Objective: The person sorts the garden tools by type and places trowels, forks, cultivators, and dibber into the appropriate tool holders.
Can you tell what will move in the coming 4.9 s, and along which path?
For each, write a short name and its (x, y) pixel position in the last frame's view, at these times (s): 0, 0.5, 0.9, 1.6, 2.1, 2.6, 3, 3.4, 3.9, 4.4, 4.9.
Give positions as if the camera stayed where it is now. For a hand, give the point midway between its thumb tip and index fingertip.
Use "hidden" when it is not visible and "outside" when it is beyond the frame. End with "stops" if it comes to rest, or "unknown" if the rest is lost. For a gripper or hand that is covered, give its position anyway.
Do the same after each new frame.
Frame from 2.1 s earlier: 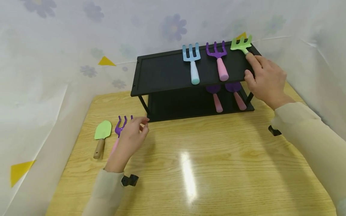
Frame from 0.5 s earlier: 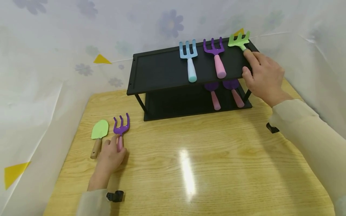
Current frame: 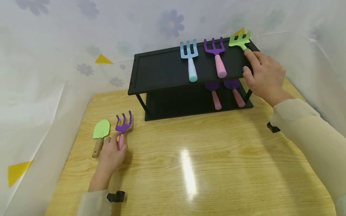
purple cultivator with pink handle: (122, 134) (115, 118) (114, 105) (134, 86) (151, 82) (158, 82) (159, 82) (159, 82) (160, 78) (163, 68) (163, 65)
left hand: (123, 137) (116, 123) (115, 110) (132, 90) (151, 86) (160, 87) (161, 90) (151, 102) (160, 107) (170, 96) (171, 91)

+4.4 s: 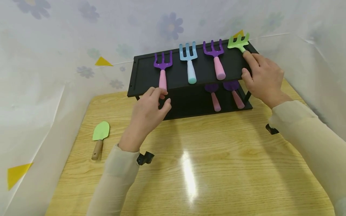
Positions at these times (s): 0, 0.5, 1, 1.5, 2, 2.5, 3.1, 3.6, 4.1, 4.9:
green trowel with wooden handle: (100, 140) (100, 140) (100, 140) (100, 140) (100, 140) (98, 139) (101, 138) (118, 134) (134, 134) (160, 125)
left hand: (169, 98) (171, 93) (166, 101) (128, 121) (104, 139) (102, 146) (103, 142) (119, 138) (134, 140) (160, 130)

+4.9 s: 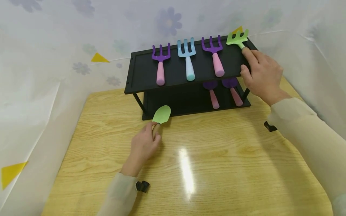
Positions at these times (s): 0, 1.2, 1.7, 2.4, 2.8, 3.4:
green trowel with wooden handle: (158, 123) (174, 111) (175, 110) (175, 106) (176, 100) (175, 96)
left hand: (158, 128) (175, 116) (172, 122) (179, 125) (180, 120) (178, 119)

